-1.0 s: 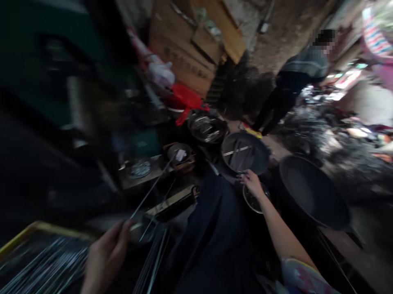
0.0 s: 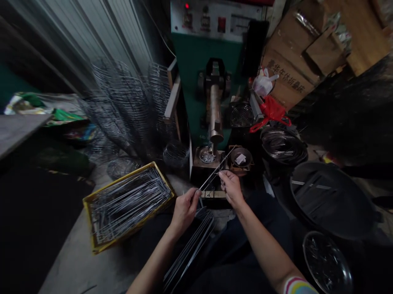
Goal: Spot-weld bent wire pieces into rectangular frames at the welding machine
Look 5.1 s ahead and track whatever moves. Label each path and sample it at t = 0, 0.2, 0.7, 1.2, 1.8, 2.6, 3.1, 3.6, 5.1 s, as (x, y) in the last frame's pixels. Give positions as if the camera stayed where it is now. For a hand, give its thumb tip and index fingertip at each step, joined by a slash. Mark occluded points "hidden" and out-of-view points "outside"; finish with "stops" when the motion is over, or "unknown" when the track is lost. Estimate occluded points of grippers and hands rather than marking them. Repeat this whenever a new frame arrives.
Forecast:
rectangular wire frame: (217, 171) (216, 166) (213, 161) (212, 159) (209, 160) (218, 158) (214, 160) (201, 183) hidden
small metal piece: (218, 173) (217, 169) (215, 164) (213, 162) (212, 161) (220, 156) (217, 156) hidden hidden
left hand: (200, 192)/(202, 197) (198, 190)/(201, 195) (197, 185)/(199, 190) (197, 182)/(198, 190) (196, 181)/(198, 189) (198, 169)/(198, 177) (196, 165)/(196, 171) (177, 198)/(182, 200) (157, 271)/(156, 274)
right hand: (220, 172)/(220, 177) (218, 169)/(218, 173) (215, 164)/(217, 168) (214, 162)/(217, 166) (213, 161)/(216, 164) (220, 156)/(224, 162) (220, 157)/(223, 163) (212, 230)/(219, 235) (319, 211)/(320, 212)

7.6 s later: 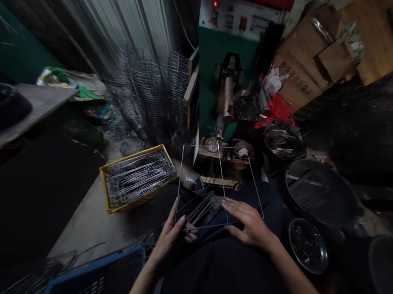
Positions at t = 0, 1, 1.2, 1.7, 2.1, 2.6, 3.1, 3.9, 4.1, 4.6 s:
rectangular wire frame: (219, 186) (225, 185) (224, 184) (224, 183) (225, 181) (224, 178) (222, 153) (215, 118) (215, 117) (216, 130)
straight wire crossbar: (222, 181) (218, 182) (204, 180) (225, 180) (226, 179) (226, 177) (223, 153) (215, 118) (215, 117) (217, 130)
left hand: (187, 215)/(177, 201) (191, 212)/(182, 199) (189, 213)/(181, 199) (189, 213)/(180, 198) (190, 211)/(182, 196) (191, 209)/(181, 195) (196, 180)/(186, 166) (194, 135)/(186, 127) (194, 135)/(187, 127) (192, 152)/(184, 142)
right hand: (228, 228)/(221, 204) (223, 227)/(215, 205) (219, 232)/(209, 210) (232, 226)/(224, 204) (233, 225)/(225, 203) (234, 222)/(225, 201) (228, 186)/(225, 170) (227, 138)/(228, 133) (226, 137)/(228, 133) (249, 145)/(246, 146)

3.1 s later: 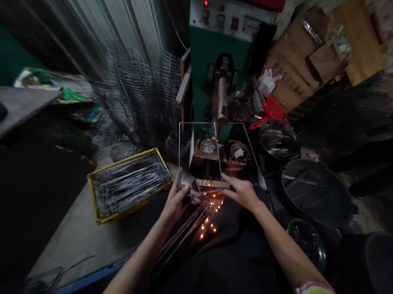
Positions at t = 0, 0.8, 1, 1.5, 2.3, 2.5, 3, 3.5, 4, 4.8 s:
rectangular wire frame: (217, 157) (210, 121) (210, 120) (211, 133) (229, 157) (236, 166) (231, 157) (222, 158) (225, 159) (223, 163)
straight wire crossbar: (219, 157) (210, 121) (210, 119) (212, 133) hidden hidden hidden hidden hidden hidden
left hand: (191, 187)/(181, 172) (188, 140)/(180, 131) (188, 139)/(180, 131) (186, 157)/(177, 146) unknown
right hand: (224, 192)/(222, 175) (222, 141)/(223, 136) (222, 140)/(223, 136) (245, 148)/(242, 149) (292, 205)/(290, 197) (301, 233)/(301, 233) (295, 236)/(297, 238) (297, 240)/(293, 235) (293, 243)/(286, 234) (302, 231)/(299, 228)

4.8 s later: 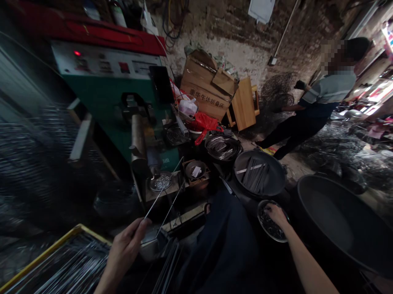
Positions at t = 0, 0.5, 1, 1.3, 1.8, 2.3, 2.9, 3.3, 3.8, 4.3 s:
rectangular wire frame: (165, 200) (167, 199) (173, 198) (174, 191) (156, 193) (152, 191) (148, 188) (145, 189) (144, 188) (150, 181)
small metal piece: hidden hidden (250, 191) (201, 186) (159, 197) (155, 197) (152, 192) (151, 189) (150, 187) (154, 183)
left hand: (148, 222)/(151, 223) (148, 223)/(150, 222) (157, 221)/(158, 222) (158, 220)/(160, 225) (142, 225)/(147, 232) (139, 224)/(144, 233) (138, 220)/(144, 226) (135, 215)/(144, 221) (134, 213)/(142, 218) (136, 208)/(142, 216)
right hand: (266, 211)/(264, 209) (264, 213)/(262, 212) (251, 190)/(250, 193) (200, 185)/(202, 188) (158, 193)/(162, 195) (154, 193)/(158, 194) (151, 189)/(155, 191) (151, 186)/(155, 187) (149, 184)/(153, 185) (154, 181)/(159, 185)

